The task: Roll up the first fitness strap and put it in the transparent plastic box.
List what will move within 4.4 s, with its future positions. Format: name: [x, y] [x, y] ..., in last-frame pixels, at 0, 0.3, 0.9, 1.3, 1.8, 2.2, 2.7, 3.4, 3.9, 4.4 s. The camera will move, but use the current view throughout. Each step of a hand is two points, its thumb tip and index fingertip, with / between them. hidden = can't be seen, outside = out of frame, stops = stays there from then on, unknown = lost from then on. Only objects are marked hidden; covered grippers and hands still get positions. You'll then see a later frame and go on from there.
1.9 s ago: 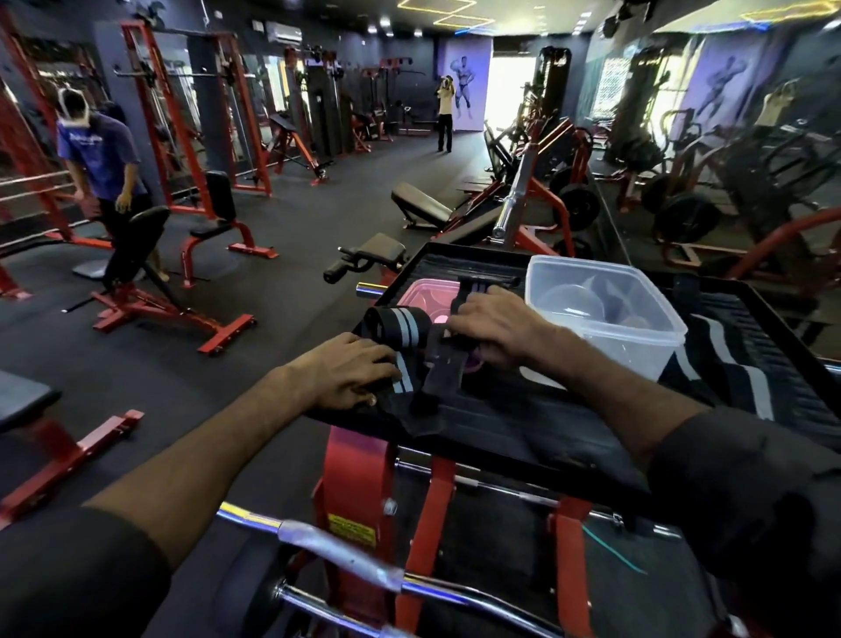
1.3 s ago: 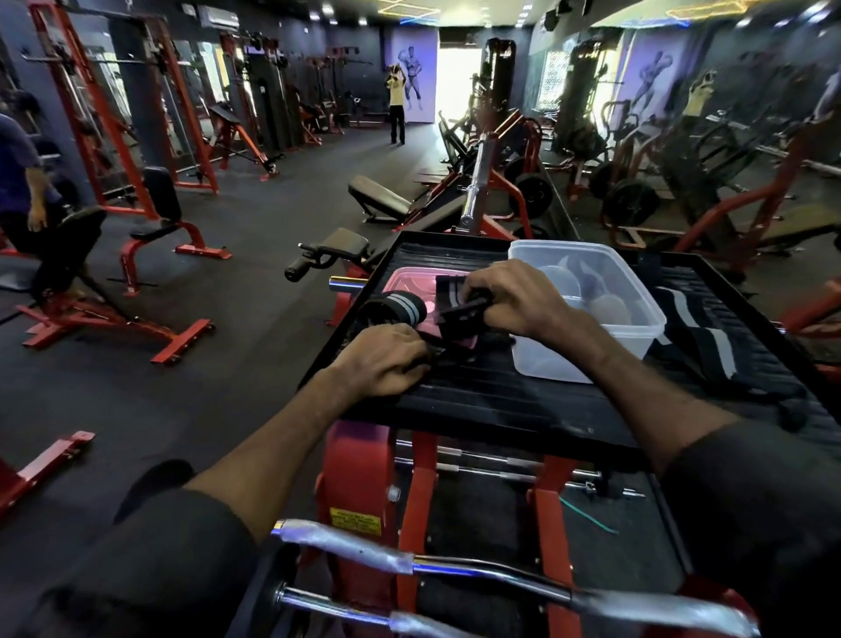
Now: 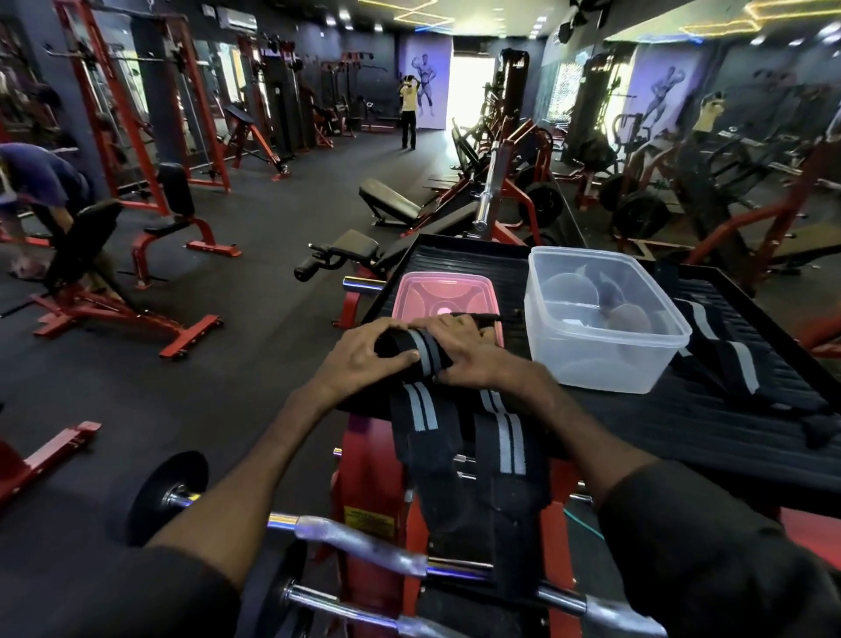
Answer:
black fitness strap with grey stripes: [418, 381] [423, 356] [414, 337] [413, 330] [410, 321] [426, 301] [445, 296] [444, 382] stops
left hand: [416, 360]/[408, 335] [412, 303]/[420, 315] [402, 266]/[411, 287] [423, 272]/[416, 246] [405, 247]/[408, 233] [422, 250]/[419, 263] [437, 281]/[406, 292] [415, 279]/[413, 269] [427, 304]/[428, 293] [426, 311]/[423, 291]
right hand: [437, 379]/[414, 327] [445, 338]/[436, 285] [437, 310]/[442, 269] [441, 255]/[448, 238] [417, 236]/[418, 228] [427, 173]/[423, 178] [452, 128]/[446, 123] [450, 283]/[448, 281] [445, 298]/[443, 287] [441, 282]/[438, 278]

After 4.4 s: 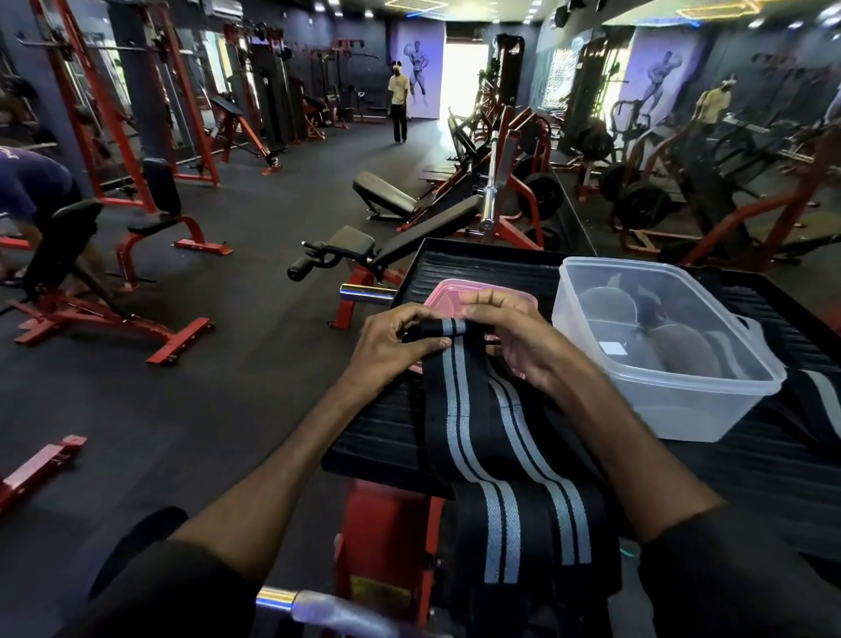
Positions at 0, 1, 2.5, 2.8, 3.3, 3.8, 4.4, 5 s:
black fitness strap with grey stripes: [463, 434] [461, 436] [448, 421] [446, 413] [446, 407] [447, 384] [453, 369] [445, 361]
left hand: [444, 343]/[438, 318] [445, 364]/[440, 334] [444, 372]/[443, 351] [444, 373]/[436, 337] [444, 369]/[441, 342] [446, 377]/[437, 339] [445, 359]/[443, 336] [447, 370]/[435, 327]
right hand: [463, 309]/[458, 304] [463, 346]/[452, 327] [460, 367]/[454, 343] [462, 331]/[453, 330] [459, 352]/[455, 343] [465, 353]/[450, 323] [461, 356]/[458, 335] [451, 339]/[443, 333]

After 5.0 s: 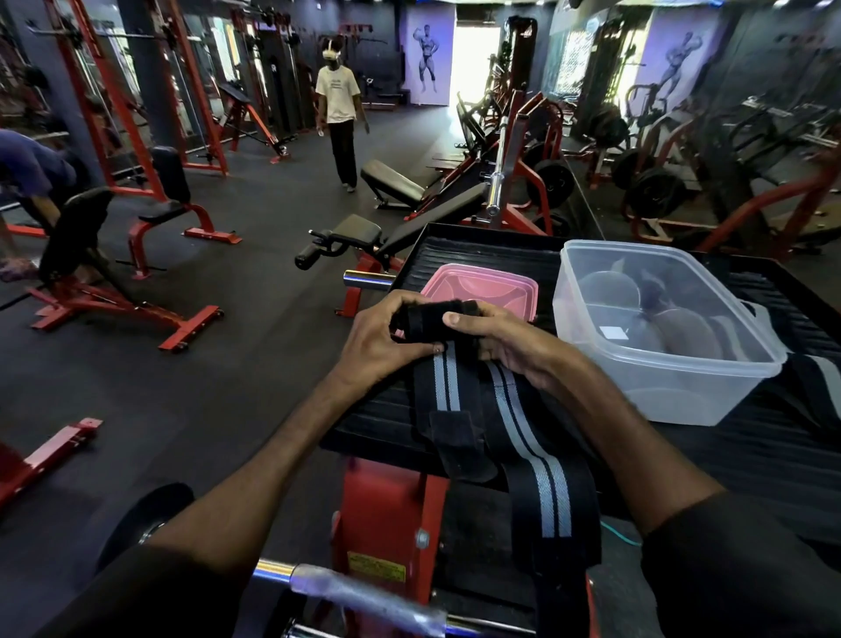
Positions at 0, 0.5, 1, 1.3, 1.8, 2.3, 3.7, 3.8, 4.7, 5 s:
black fitness strap with grey stripes: [440, 342] [446, 339] [443, 333] [450, 334] [446, 328] [445, 320] [458, 343] [446, 339] [417, 386] [417, 386]
black fitness strap with grey stripes: [539, 463] [539, 463] [539, 463] [539, 463] [539, 463] [539, 463] [539, 463] [539, 463] [515, 448] [522, 439]
left hand: [442, 351]/[431, 308] [439, 343]/[434, 317] [437, 354]/[429, 304] [433, 327]/[433, 310] [439, 357]/[434, 316] [435, 346]/[430, 300] [433, 339]/[420, 296] [397, 306]/[393, 286] [481, 314]/[501, 307] [492, 316]/[497, 277]
right hand: [446, 320]/[439, 315] [455, 344]/[450, 314] [448, 324]/[444, 311] [452, 343]/[451, 313] [464, 321]/[452, 290] [457, 302]/[447, 309] [448, 390]/[438, 338] [431, 380]/[435, 325] [494, 346]/[485, 330] [521, 334]/[505, 314]

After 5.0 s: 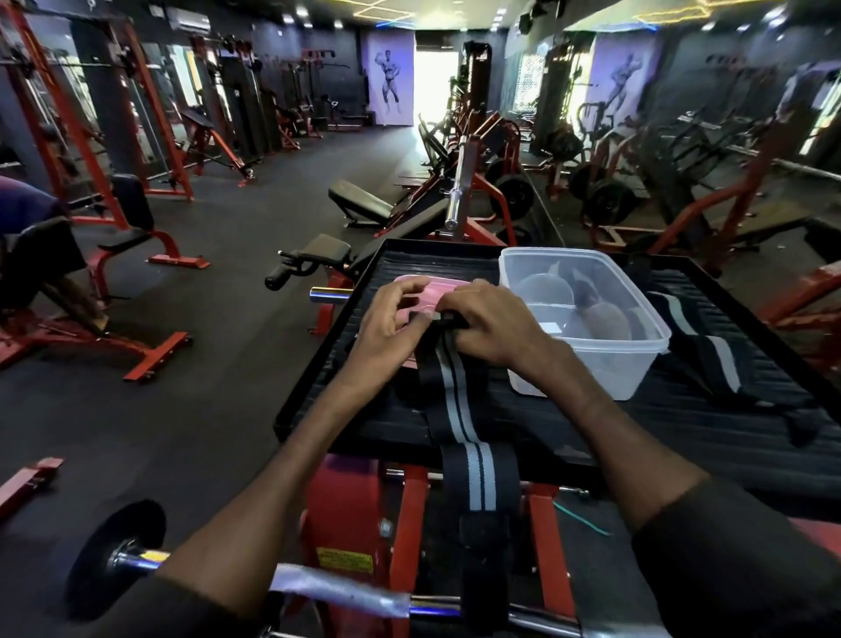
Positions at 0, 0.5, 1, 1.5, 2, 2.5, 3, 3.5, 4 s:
black fitness strap with grey stripes: [460, 421] [518, 376] [492, 471] [476, 476] [479, 474] [470, 444] [465, 468] [457, 372] [437, 369]
left hand: [429, 316]/[430, 282] [516, 341]/[528, 330] [492, 376]/[491, 345] [471, 388]/[476, 370] [476, 387]/[484, 358] [449, 329]/[449, 310] [468, 385]/[466, 358] [456, 245]/[448, 225] [424, 274]/[420, 250]
right hand: [455, 330]/[444, 315] [538, 264]/[533, 235] [506, 364]/[507, 341] [493, 362]/[485, 345] [493, 360]/[490, 360] [470, 324]/[475, 308] [485, 355]/[479, 354] [481, 213]/[474, 236] [450, 256]/[443, 257]

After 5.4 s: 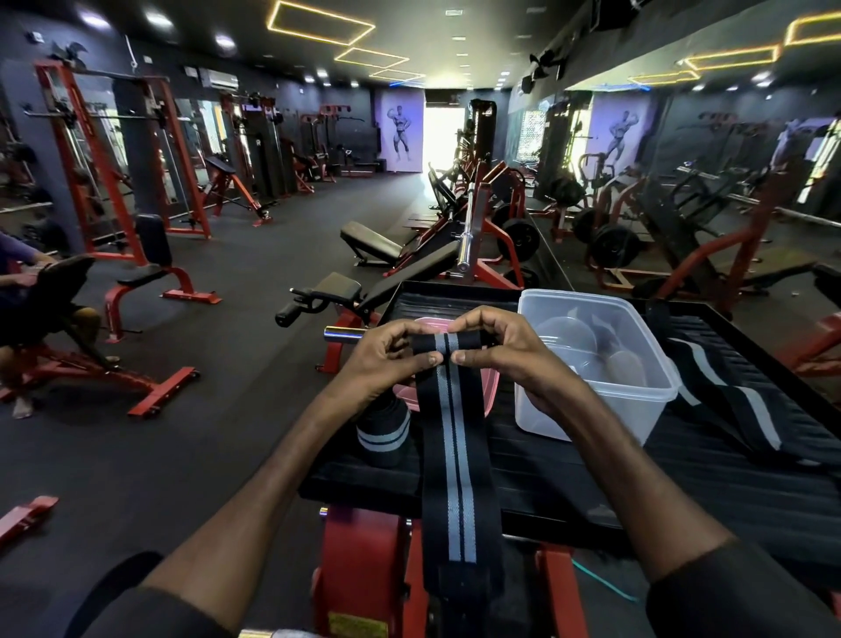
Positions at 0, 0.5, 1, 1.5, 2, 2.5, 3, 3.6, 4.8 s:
black fitness strap with grey stripes: [455, 441] [447, 437] [450, 442] [449, 437] [446, 444] [456, 443] [475, 434] [481, 426] [486, 433]
left hand: [435, 360]/[434, 336] [433, 371]/[429, 337] [437, 375]/[441, 359] [440, 391]/[438, 358] [441, 396]/[441, 369] [459, 410]/[457, 373] [472, 392]/[477, 364] [483, 403]/[475, 378] [481, 425]/[474, 391]
right hand: [457, 359]/[450, 333] [456, 341]/[452, 355] [461, 370]/[457, 352] [458, 360]/[451, 345] [465, 382]/[464, 366] [480, 375]/[473, 359] [499, 363]/[487, 363] [507, 411]/[509, 368] [504, 421]/[500, 380]

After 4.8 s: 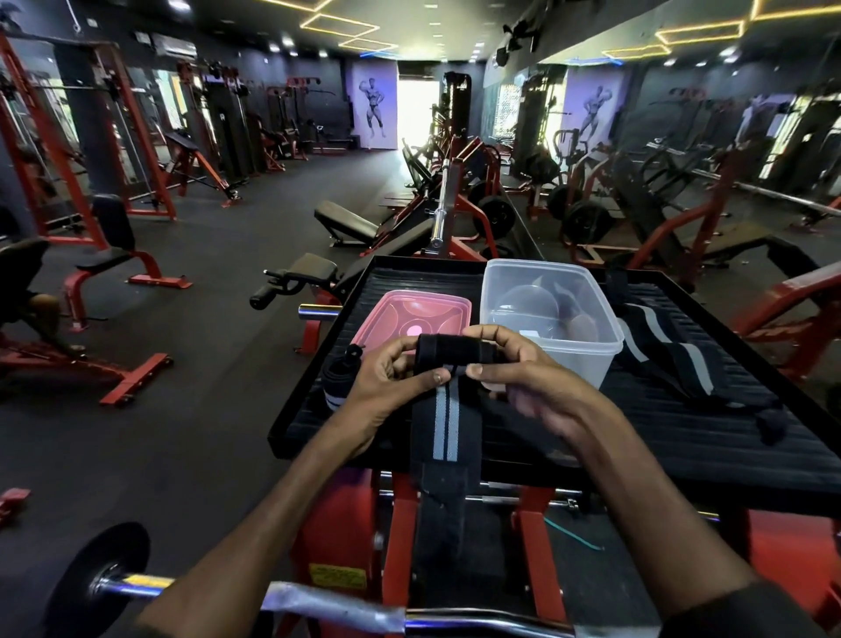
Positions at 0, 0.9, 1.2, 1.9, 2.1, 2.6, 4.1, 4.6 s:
black fitness strap with grey stripes: [448, 388] [468, 394] [469, 387] [471, 395] [471, 398] [465, 384] [485, 391] [457, 388]
left hand: [444, 381]/[438, 352] [458, 398]/[455, 366] [460, 401]/[452, 355] [460, 411]/[453, 365] [463, 416]/[463, 387] [468, 411]/[456, 361] [441, 378]/[440, 346] [375, 415]/[353, 349]
right hand: [463, 375]/[460, 339] [477, 404]/[480, 362] [479, 383]/[470, 365] [476, 390]/[473, 366] [474, 416]/[475, 371] [479, 366]/[468, 379] [460, 395]/[469, 367] [433, 412]/[446, 367]

